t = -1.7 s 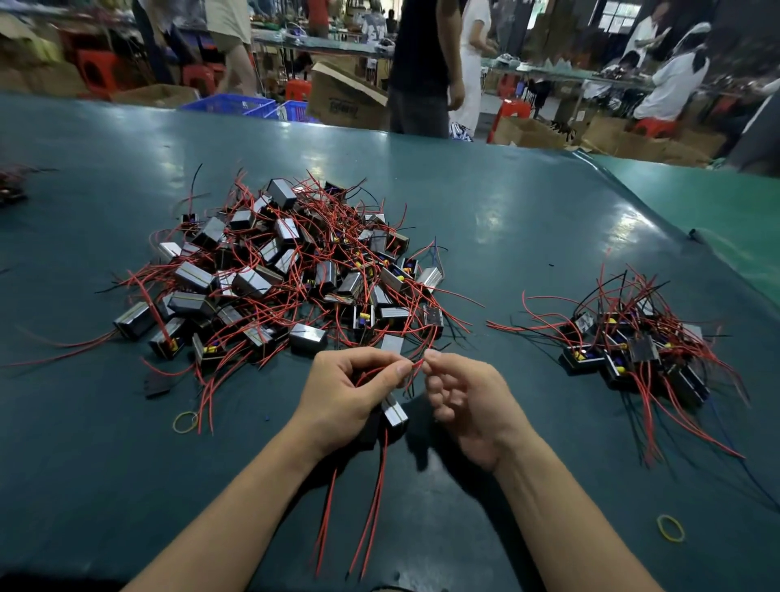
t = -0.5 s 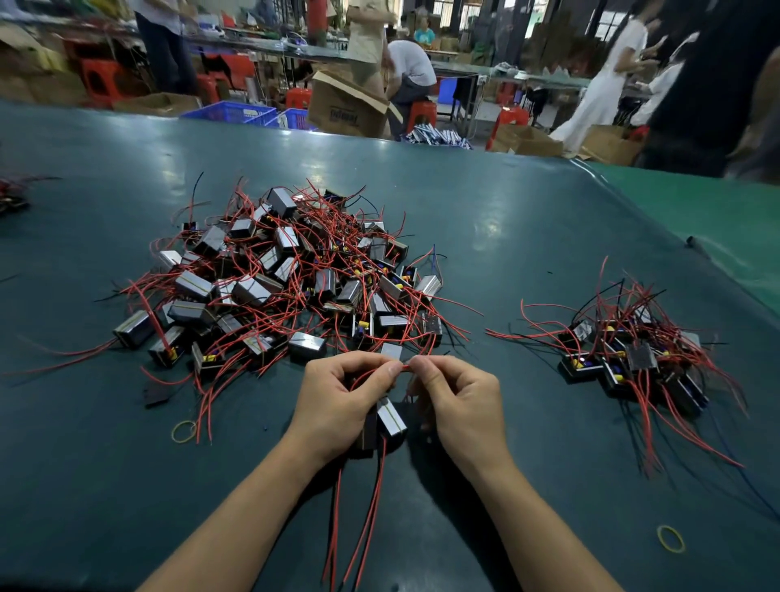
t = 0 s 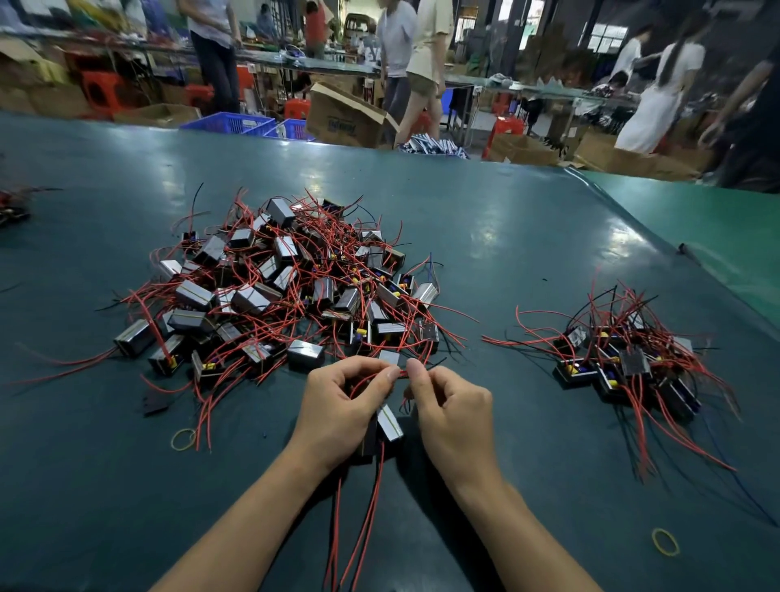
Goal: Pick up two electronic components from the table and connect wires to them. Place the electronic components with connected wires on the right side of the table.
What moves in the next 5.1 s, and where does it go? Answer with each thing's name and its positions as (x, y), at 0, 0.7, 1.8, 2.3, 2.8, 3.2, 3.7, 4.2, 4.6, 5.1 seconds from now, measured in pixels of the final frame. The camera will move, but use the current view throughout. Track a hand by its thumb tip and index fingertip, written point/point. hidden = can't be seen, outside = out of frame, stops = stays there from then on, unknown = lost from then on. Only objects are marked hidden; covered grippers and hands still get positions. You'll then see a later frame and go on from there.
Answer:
pair of black modules with red wires: (380, 428) (410, 409) (592, 371) (571, 367) stops
black module with red wires: (389, 359) hidden (379, 346) (350, 322) (427, 269) (471, 204) (490, 128) (387, 231) (445, 167) hidden
left hand: (395, 372)/(397, 370) (406, 356)/(409, 356) (379, 370)/(374, 333) (347, 341)/(335, 325) (367, 355)/(364, 341) (351, 369)/(341, 338) (360, 365)/(348, 338) (386, 351)/(381, 346) (371, 351)/(368, 317) (337, 373)/(336, 346)
right hand: (410, 360)/(414, 399) (392, 420)/(399, 390) (515, 346)/(511, 338) (397, 339)/(365, 288) (428, 258)/(438, 260) (475, 179)/(476, 198) (505, 97)/(482, 113) (380, 206)/(379, 224) (437, 167)/(436, 177) (359, 229)/(354, 230)

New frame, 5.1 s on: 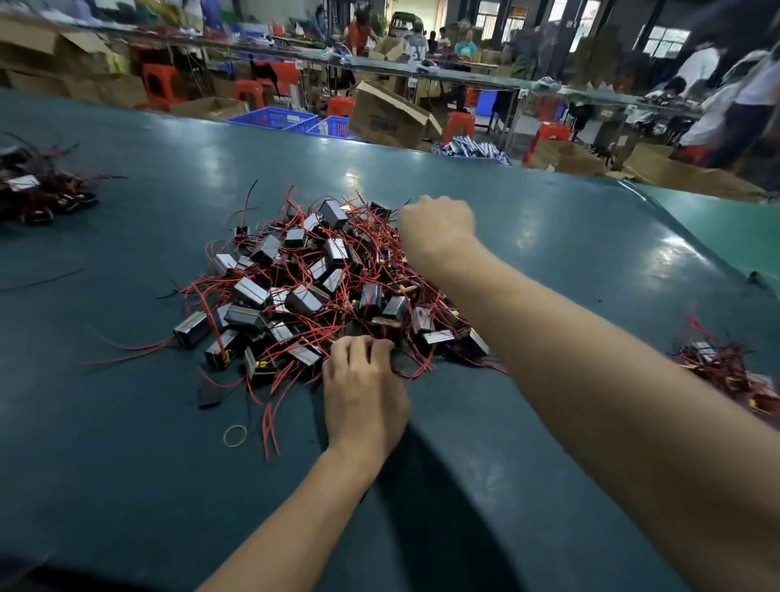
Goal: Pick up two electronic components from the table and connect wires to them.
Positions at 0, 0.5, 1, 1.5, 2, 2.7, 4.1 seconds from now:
black module with red wires: hidden hidden (505, 274) (455, 405) (457, 414) (465, 377) (499, 425)
left hand: (383, 382)/(383, 354) (391, 380)/(386, 360) (395, 375)/(393, 346) (445, 372)/(444, 365) (454, 388)/(437, 356) (455, 390)/(443, 364) (332, 277)/(322, 265)
right hand: (417, 237)/(411, 237) (356, 279)/(372, 232) (531, 236)/(491, 256) (456, 407)/(445, 380) (459, 396)/(456, 383) (485, 366)/(467, 357) (495, 363)/(495, 368)

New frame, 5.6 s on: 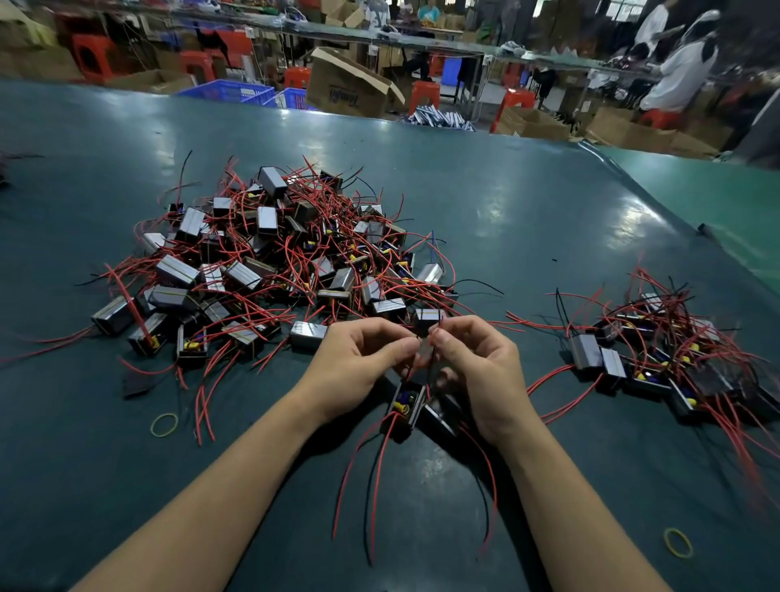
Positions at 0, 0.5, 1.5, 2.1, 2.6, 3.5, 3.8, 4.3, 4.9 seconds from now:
black module with red wires: (435, 422) (424, 417) (419, 414) (418, 416) (414, 413) (413, 415) (409, 420) stops
black module with red wires: (407, 406) (396, 435) (382, 430) (376, 440) (372, 440) stops
left hand: (414, 348)/(418, 345) (419, 348)/(416, 340) (412, 342)/(420, 334) (416, 348)/(421, 337) (411, 353)/(415, 355) (406, 364)/(413, 369) (408, 366)/(415, 369) (403, 357)/(408, 362) (417, 359)/(423, 359)
right hand: (433, 334)/(434, 334) (430, 328)/(430, 324) (454, 314)/(454, 299) (438, 340)/(434, 335) (430, 350)/(430, 347) (426, 354)/(421, 355) (425, 350)/(428, 369) (430, 364)/(419, 337) (428, 350)/(438, 368)

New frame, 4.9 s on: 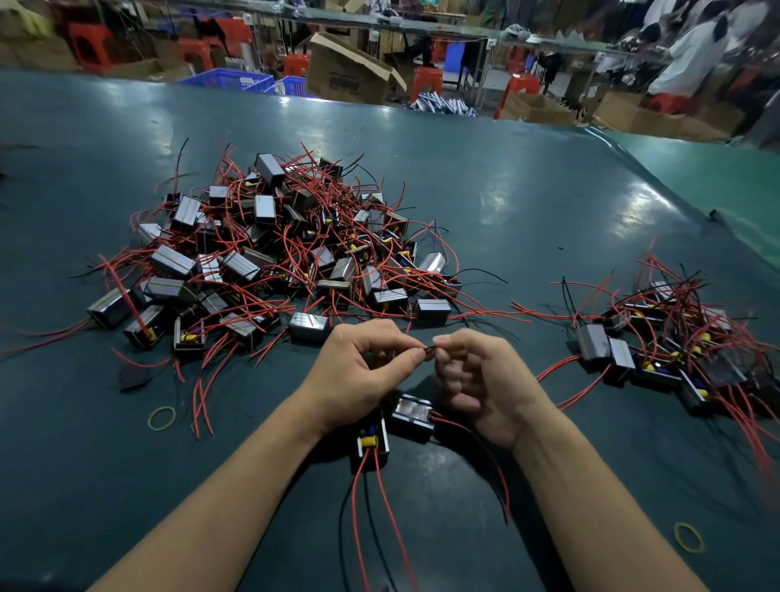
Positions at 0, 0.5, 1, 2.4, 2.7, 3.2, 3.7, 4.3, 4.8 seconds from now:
black module with red wires: (412, 416) (413, 414) (413, 416) (404, 405) (397, 404) (399, 410) (388, 405) stops
black module with red wires: (369, 439) (370, 438) (369, 431) (358, 425) (353, 424) (358, 428) (353, 426) (346, 429) (343, 437)
left hand: (419, 352)/(426, 351) (414, 346)/(420, 349) (418, 345)/(424, 343) (402, 338)/(405, 330) (392, 331)/(395, 332) (401, 345)/(412, 335) (407, 344)/(414, 338) (404, 350)/(411, 351) (409, 357)/(415, 359)
right hand: (431, 342)/(441, 361) (437, 343)/(431, 319) (440, 317)/(444, 353) (425, 327)/(428, 326) (426, 332)/(423, 331) (435, 323)/(433, 323) (430, 338)/(427, 336) (426, 346)/(424, 344) (424, 347)/(427, 368)

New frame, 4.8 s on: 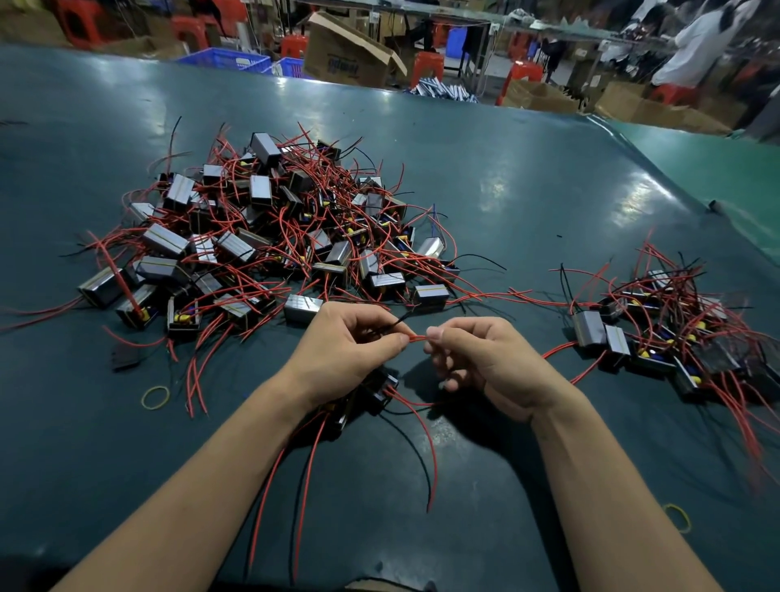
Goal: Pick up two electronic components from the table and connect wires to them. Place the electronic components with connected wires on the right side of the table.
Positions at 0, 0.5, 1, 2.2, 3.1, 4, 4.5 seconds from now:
black module with red wires: (379, 391) (375, 387) (378, 396) (386, 396) (481, 326) (608, 307) (608, 307)
black module with red wires: (338, 417) (337, 414) (339, 418) (351, 414) hidden (571, 308) (571, 308)
left hand: (405, 340)/(411, 341) (401, 332)/(407, 331) (413, 333)/(418, 334) (411, 330)/(417, 329) (301, 252)/(333, 285) (299, 264)/(302, 317) (290, 260)/(315, 303)
right hand: (421, 330)/(424, 350) (432, 334)/(426, 306) (424, 323)/(426, 336) (435, 312)/(435, 346) (455, 327)/(488, 291) (321, 255)/(318, 250) (349, 190)/(362, 196)

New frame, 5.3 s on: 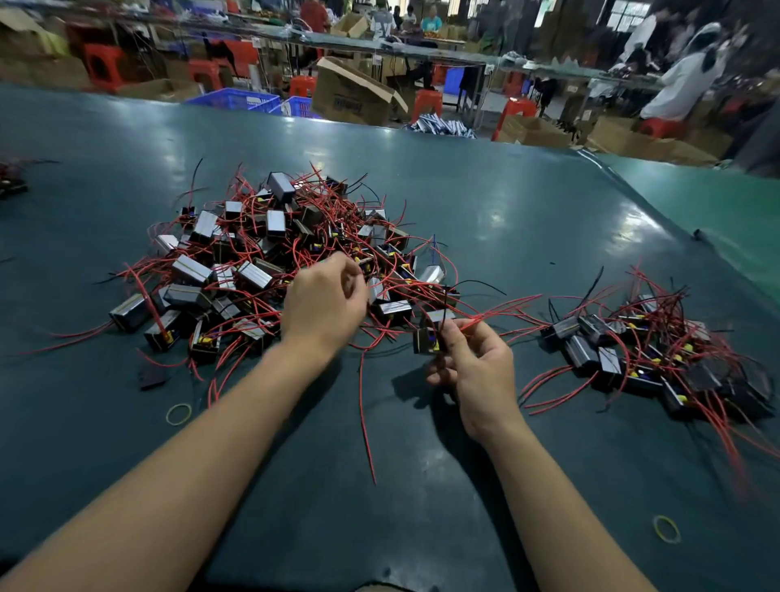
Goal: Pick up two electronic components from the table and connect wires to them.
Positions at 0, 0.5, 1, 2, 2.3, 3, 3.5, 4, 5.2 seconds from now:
black module with red wires: (429, 339) (447, 338) (440, 337) (436, 370) (444, 373) (430, 370) (429, 365) (429, 361) (413, 398)
black module with red wires: hidden (330, 241) (377, 303) (377, 378) (375, 381) (376, 377) (369, 377) (365, 380) (380, 419)
left hand: (358, 273)/(357, 274) (348, 245)/(327, 222) (373, 300)/(387, 278) (385, 338)/(372, 341) (369, 341)/(357, 326) (366, 357)/(375, 333) (348, 372)/(370, 355) (374, 347)/(383, 335) (417, 350)/(414, 355)
right hand: (441, 322)/(441, 331) (453, 317)/(454, 328) (448, 322)/(450, 327) (440, 341)/(440, 343) (445, 336)/(451, 322) (434, 340)/(425, 337) (405, 356)/(405, 364) (432, 304)/(430, 287) (421, 351)/(424, 343)

